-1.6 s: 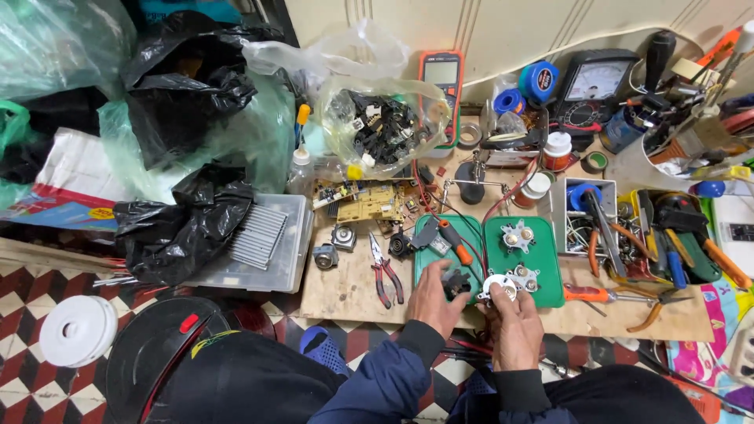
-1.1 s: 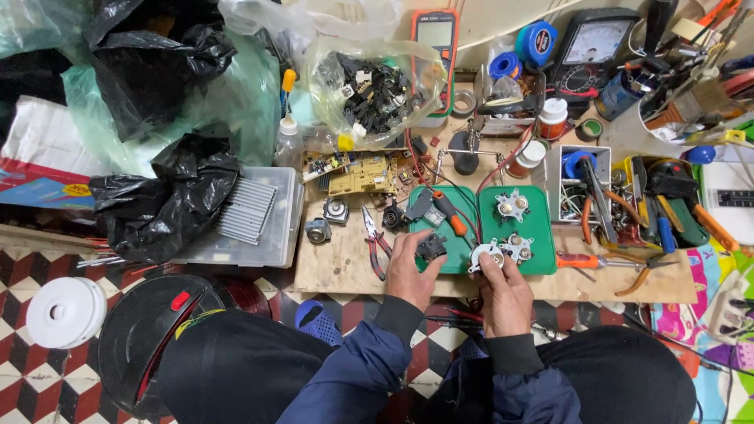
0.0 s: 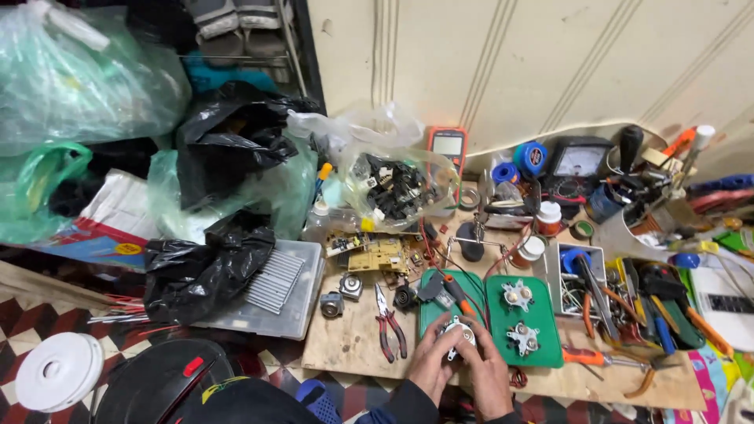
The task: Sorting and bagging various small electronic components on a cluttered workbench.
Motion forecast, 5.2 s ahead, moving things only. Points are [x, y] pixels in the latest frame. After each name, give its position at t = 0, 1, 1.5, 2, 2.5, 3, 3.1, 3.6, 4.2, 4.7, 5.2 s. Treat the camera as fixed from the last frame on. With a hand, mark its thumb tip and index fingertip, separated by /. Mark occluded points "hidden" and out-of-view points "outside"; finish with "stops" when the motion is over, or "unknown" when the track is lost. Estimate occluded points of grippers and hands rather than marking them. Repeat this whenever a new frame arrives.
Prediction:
round thermostat with white metal plate: [459, 337] [411, 175] hidden hidden hidden hidden hidden hidden hidden hidden hidden
black round kettle connector: [404, 298] [404, 298] [404, 298] [404, 298] [385, 297] [392, 177] [389, 180] [392, 182] [396, 185] [396, 185] hidden
metal-plated kettle thermostat: [523, 338] [523, 338] [523, 338] [523, 338] [518, 328] [529, 322] [509, 298] [416, 169] [419, 190] [419, 190] hidden
metal-plated kettle thermostat: [517, 294] [517, 294] [517, 294] [517, 294] [517, 294] [517, 294] [517, 294] [517, 294] [517, 294] [528, 296] [416, 164]
left hand: [454, 331]/[452, 312] [417, 186]/[405, 149] [423, 181]/[416, 158] [407, 312]/[401, 277] [404, 303]/[375, 287] [394, 192]/[383, 165] [390, 192]/[378, 162] [363, 194]/[352, 162] [371, 190]/[381, 148] [361, 176]/[340, 152] [363, 176]/[348, 188]
right hand: [460, 342]/[458, 320] [482, 228]/[489, 213] [493, 231]/[500, 219] [550, 272]/[554, 262] [509, 337]/[526, 320] [511, 324]/[522, 312] [494, 305]/[501, 293] [380, 183]/[386, 169] [484, 261]/[496, 242] [516, 305]/[540, 287] [397, 193]/[407, 169]

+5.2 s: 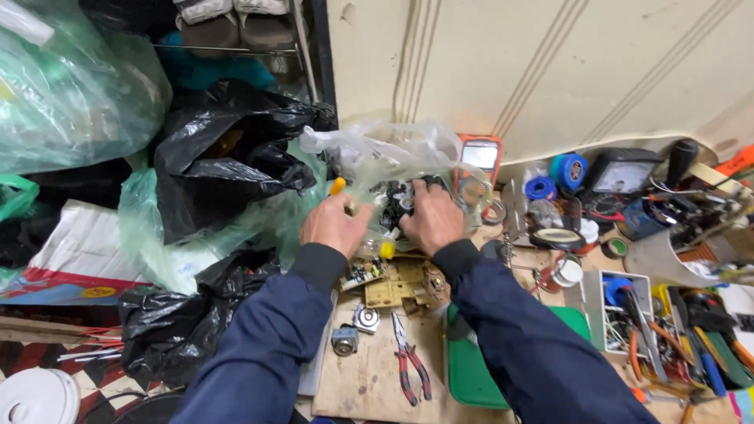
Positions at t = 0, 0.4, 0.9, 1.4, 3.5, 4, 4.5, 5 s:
yellowish plastic bag of components: [401, 203] [404, 202] [414, 198] [423, 354] hidden [384, 383] outside [421, 415]
clear whitish plastic bag of parts: [383, 144] [383, 144] [383, 144] [383, 144] [365, 136] [479, 211] [450, 395] [419, 345]
left hand: [372, 209]/[353, 222] [386, 199]/[374, 223] [373, 112]/[380, 124] outside/[315, 284] unknown
right hand: [409, 220]/[420, 190] [432, 212]/[441, 198] [497, 134]/[494, 144] [566, 245]/[542, 215] [386, 143]/[380, 131] [592, 187]/[573, 175] [467, 390]/[451, 357] [365, 353]/[374, 356]

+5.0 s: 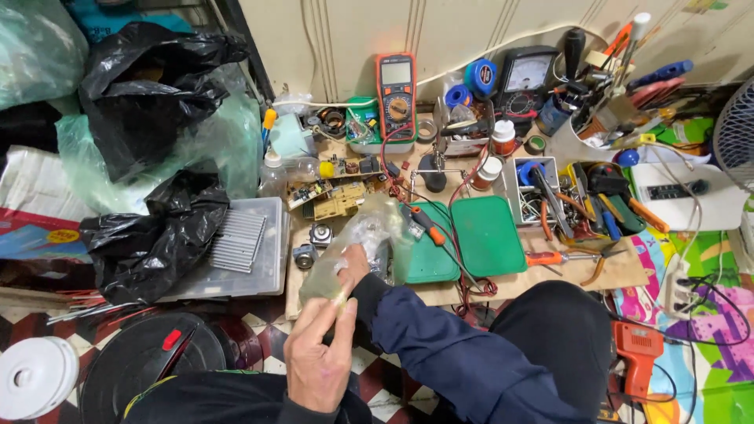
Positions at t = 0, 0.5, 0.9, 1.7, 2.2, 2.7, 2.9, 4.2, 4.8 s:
yellowish plastic bag of components: [359, 253] [334, 274] [279, 298] stops
clear whitish plastic bag of parts: [375, 241] [344, 252] [359, 248] [377, 258] [373, 261] [370, 265] [370, 267] [376, 268] [377, 265]
left hand: [355, 312]/[350, 288] [287, 285]/[283, 288] [372, 312]/[373, 290] [356, 300]/[351, 293] [374, 296]/[366, 255] [348, 250]/[343, 256] [360, 262]/[358, 264] [345, 277]/[351, 269] [348, 281]/[351, 271]
right hand: [330, 261]/[339, 264] [348, 281]/[359, 245] [399, 239]/[393, 239] [441, 217]/[446, 200] [439, 233]/[430, 222] [442, 258]/[425, 248] [442, 261]/[425, 253] [448, 252]/[433, 246] [452, 250]/[439, 242]

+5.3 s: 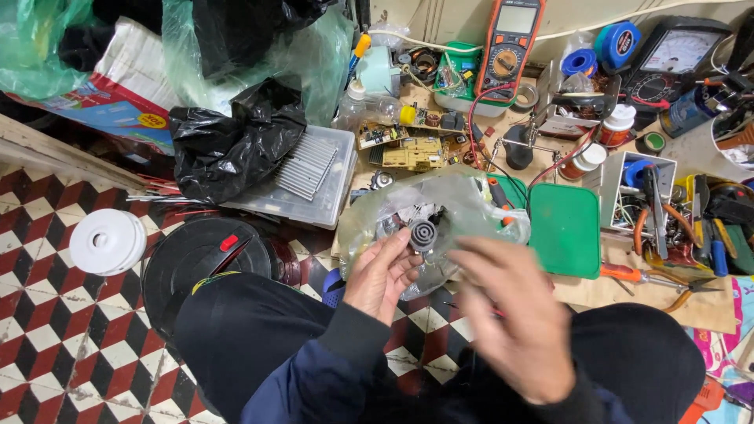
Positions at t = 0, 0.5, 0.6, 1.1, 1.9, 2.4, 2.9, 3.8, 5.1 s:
grey round connector with yellow wire: [423, 234] [430, 248] [431, 250] [426, 249] [418, 248] [422, 249] [420, 250] [413, 252] [413, 253]
left hand: [401, 239]/[409, 234] [411, 266]/[404, 232] [426, 282]/[417, 236] [425, 277]/[418, 237] [420, 275]/[412, 235] [421, 278]/[415, 237] [419, 278]/[413, 236] [413, 278]/[406, 237] [412, 283]/[403, 233]
right hand: [464, 290]/[453, 257] [454, 256]/[430, 239] [454, 257]/[431, 244] [463, 249]/[433, 245] [463, 251]/[446, 248] [455, 256]/[444, 252] [453, 261]/[442, 254] [436, 273]/[430, 257] [436, 277]/[437, 242]

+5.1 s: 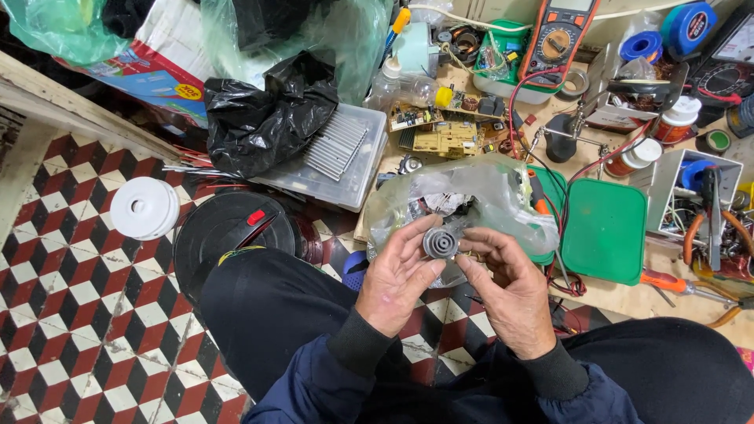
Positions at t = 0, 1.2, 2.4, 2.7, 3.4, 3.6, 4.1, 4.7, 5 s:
left hand: [439, 273]/[432, 221] [433, 272]/[432, 225] [422, 255]/[423, 253] stops
right hand: [463, 269]/[467, 233] [461, 269]/[462, 237] [465, 264]/[454, 248] [462, 263]/[451, 250] [459, 267]/[450, 256] [459, 267]/[450, 256] stops

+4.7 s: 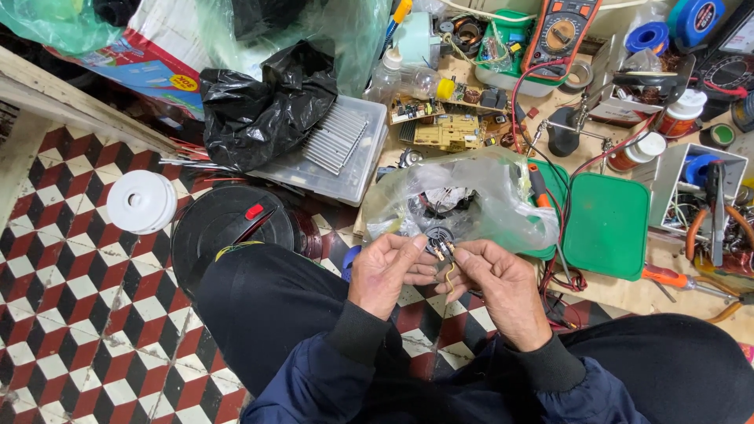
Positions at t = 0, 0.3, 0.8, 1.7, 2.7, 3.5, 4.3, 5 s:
clear whitish plastic bag of parts: [464, 200] [464, 200] [464, 200] [464, 200] [486, 188] [478, 192] [474, 188] [481, 179]
grey round connector with yellow wire: [438, 241] [438, 242] [439, 241] [442, 223] hidden hidden hidden hidden
left hand: [419, 244]/[420, 249] [420, 244]/[419, 249] [418, 244]/[419, 247] [425, 252]/[417, 220] [443, 182]/[440, 180] [425, 196]/[423, 195] [425, 206]/[430, 168] [432, 182]/[435, 163]
right hand: [463, 257]/[450, 255] [464, 257]/[452, 255] [463, 257]/[450, 254] [460, 244]/[451, 239] [571, 151]/[564, 141] [555, 166]/[547, 166] [547, 182]/[534, 153] [551, 171]/[540, 137]

